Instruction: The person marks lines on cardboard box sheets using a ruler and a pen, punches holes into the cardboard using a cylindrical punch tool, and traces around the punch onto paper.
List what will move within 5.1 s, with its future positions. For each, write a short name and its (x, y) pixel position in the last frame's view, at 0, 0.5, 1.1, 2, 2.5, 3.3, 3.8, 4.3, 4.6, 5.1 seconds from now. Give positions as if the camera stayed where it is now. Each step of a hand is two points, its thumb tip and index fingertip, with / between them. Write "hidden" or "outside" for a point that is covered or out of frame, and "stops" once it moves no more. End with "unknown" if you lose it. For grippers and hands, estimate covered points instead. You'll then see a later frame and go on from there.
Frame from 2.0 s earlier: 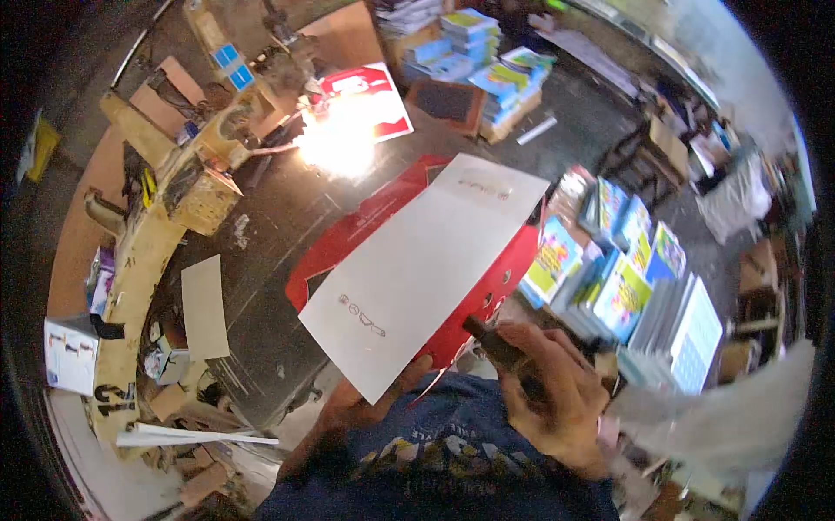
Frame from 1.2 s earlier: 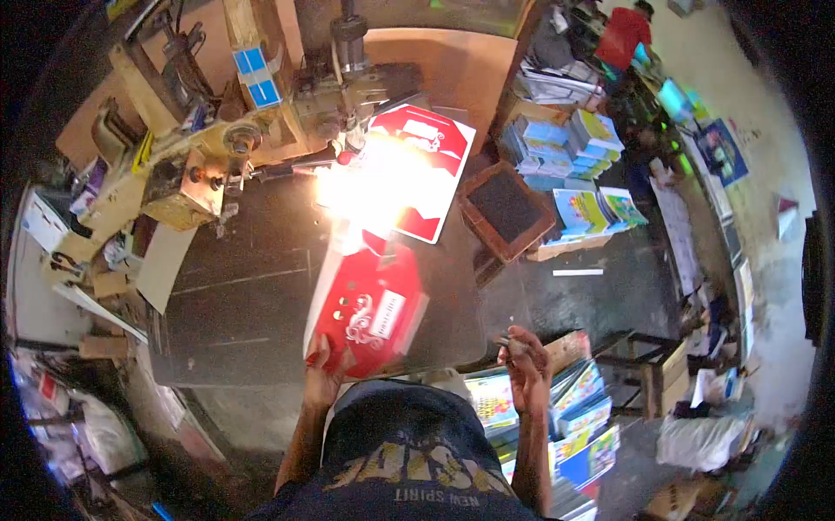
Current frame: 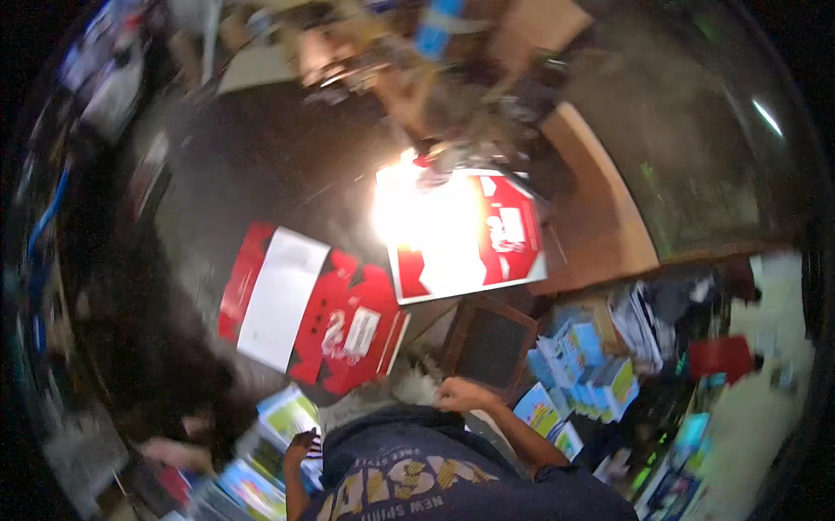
red and white die-cut Pastellia box sheet: (311, 310) (311, 310) (311, 310) (311, 310) (312, 313) (362, 321) (382, 290) (401, 284) (398, 285) (385, 292)
uncut cardboard sheet with red print and plain back: (463, 234) (463, 234) (455, 232) (522, 188) (447, 282) (427, 266) stops
pen with orange cap: hidden hidden (476, 145) (476, 145) (476, 145) (476, 145) (476, 145) (476, 145) (476, 145) (492, 152)
left hand: (315, 429)/(321, 438) (382, 419)/(390, 424) (410, 371)/(412, 374) (343, 394)/(334, 406) (370, 365)/(373, 373) (424, 358)/(411, 354) (439, 330)/(441, 339) (460, 266)/(449, 260) (433, 298)/(420, 298) (421, 293)/(386, 290)
right hand: (436, 405)/(446, 403) (425, 312)/(434, 307) (492, 272)/(491, 265) (600, 230)/(595, 219) (504, 246)/(514, 253) (486, 218)/(491, 210) (473, 256)/(461, 231) (474, 258)/(458, 228) (493, 165)/(489, 148) (507, 170)/(497, 157)

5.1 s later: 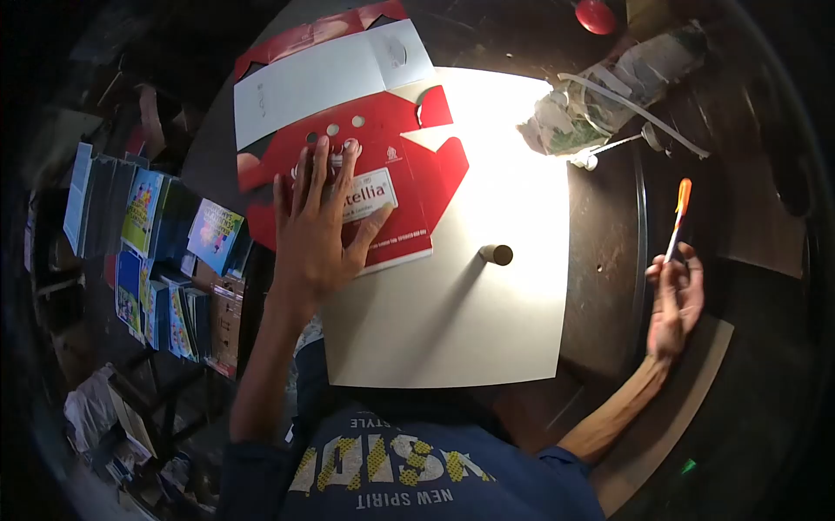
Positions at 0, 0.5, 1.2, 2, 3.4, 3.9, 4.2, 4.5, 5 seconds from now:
red and white die-cut Pastellia box sheet: (342, 137) (353, 198) (329, 180) (334, 181) (321, 187) stops
cylindrical metal punch: (496, 254) (501, 253) (509, 255) (507, 252) (498, 235) (509, 246) hidden hidden hidden
pen with orange cap: (676, 228) (547, 245) (565, 243) (565, 213) (565, 231) (577, 263) (570, 293) (568, 293) (575, 284)
left hand: (384, 215)/(353, 147) (354, 265)/(313, 197) (396, 240)/(368, 166) (527, 280)/(431, 186) (505, 258)/(427, 177) (511, 261)/(446, 179) (512, 259)/(451, 187) (509, 263)/(465, 190) (510, 260)/(471, 190)
right hand: (668, 265)/(673, 242) (486, 264)/(523, 243) (497, 265)/(534, 251) (529, 229)/(532, 213) (522, 238)/(531, 232) (538, 259)/(547, 248) (533, 282)/(547, 277) (526, 284)/(539, 276) (526, 275)/(540, 270)

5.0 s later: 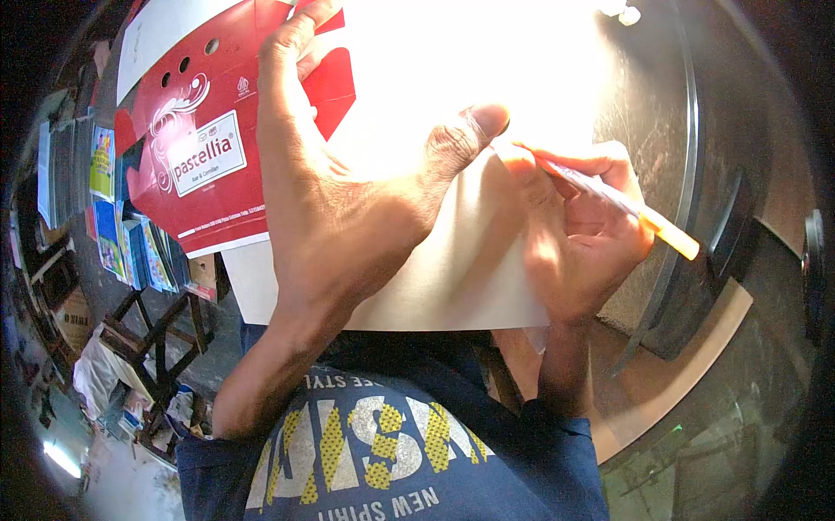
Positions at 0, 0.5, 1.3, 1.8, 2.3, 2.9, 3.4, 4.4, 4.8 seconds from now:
cylindrical metal punch: hidden hidden hidden hidden hidden (475, 135) (503, 150) stops
pen with orange cap: (600, 193) (616, 143) (590, 81) (600, 66) (607, 75) (592, 42) outside outside outside
left hand: (476, 128)/outside (480, 122)/(357, 1) (472, 114)/(362, 8) (488, 119)/(354, 0) (484, 113)/(338, 1) (471, 126)/(310, 8) (442, 75)/(290, 28) (418, 89)/(272, 41) (448, 105)/(274, 26)
right hand: (513, 162)/(540, 156) (518, 142)/(543, 121) (510, 107)/(529, 84) (506, 102)/(524, 74) (513, 101)/(529, 73) (526, 51)/(542, 50) (396, 62)/(381, 26) (402, 100)/(376, 66) (461, 3)/outside

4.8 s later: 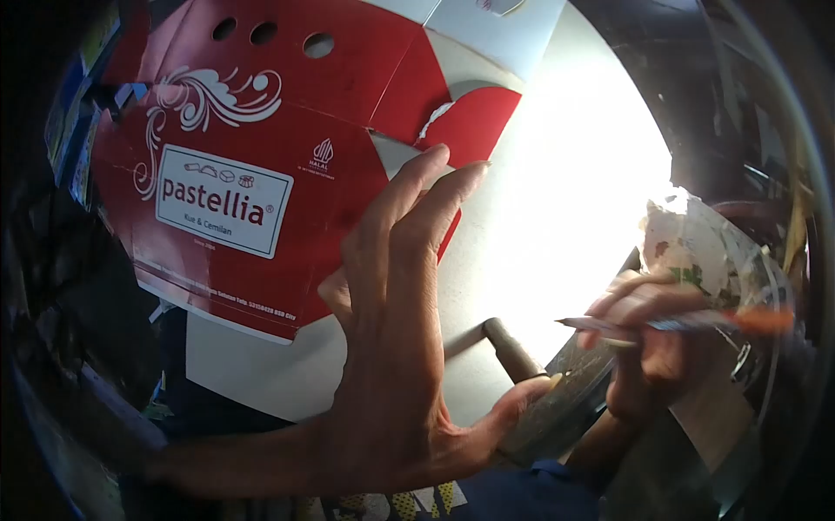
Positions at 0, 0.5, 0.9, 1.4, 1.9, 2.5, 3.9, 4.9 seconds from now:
red and white die-cut Pastellia box sheet: (280, 65) (280, 65) (280, 65) (280, 65) (280, 65) (280, 65) (435, 296) (427, 226)
cylindrical metal punch: (514, 352) (504, 344) (508, 357) (509, 357) (510, 353) (495, 333) (630, 357) (630, 357)
uncut cardboard sheet with red print and plain back: (496, 215) (496, 215) (496, 215) (496, 215) (496, 215) (496, 215) (496, 215) (408, 317)
pen with orange cap: (672, 323) (478, 423) (469, 419) (472, 416) (491, 418) (594, 431) (572, 416) (601, 408)
left hand: (535, 375)/(477, 170) (520, 364)/(462, 158) (512, 374)/(446, 182) (516, 371)/(470, 165) (524, 367)/(478, 156) (530, 384)/(476, 175) (286, 453)/(247, 363) (208, 347)/(207, 327)
right hand: (614, 339)/(634, 306) (486, 428)/(492, 411) (506, 424)/(516, 405) (516, 429)/(530, 405) (531, 430)/(549, 399) (618, 431)/(573, 408) (550, 398)/(548, 379) (548, 395)/(559, 365)

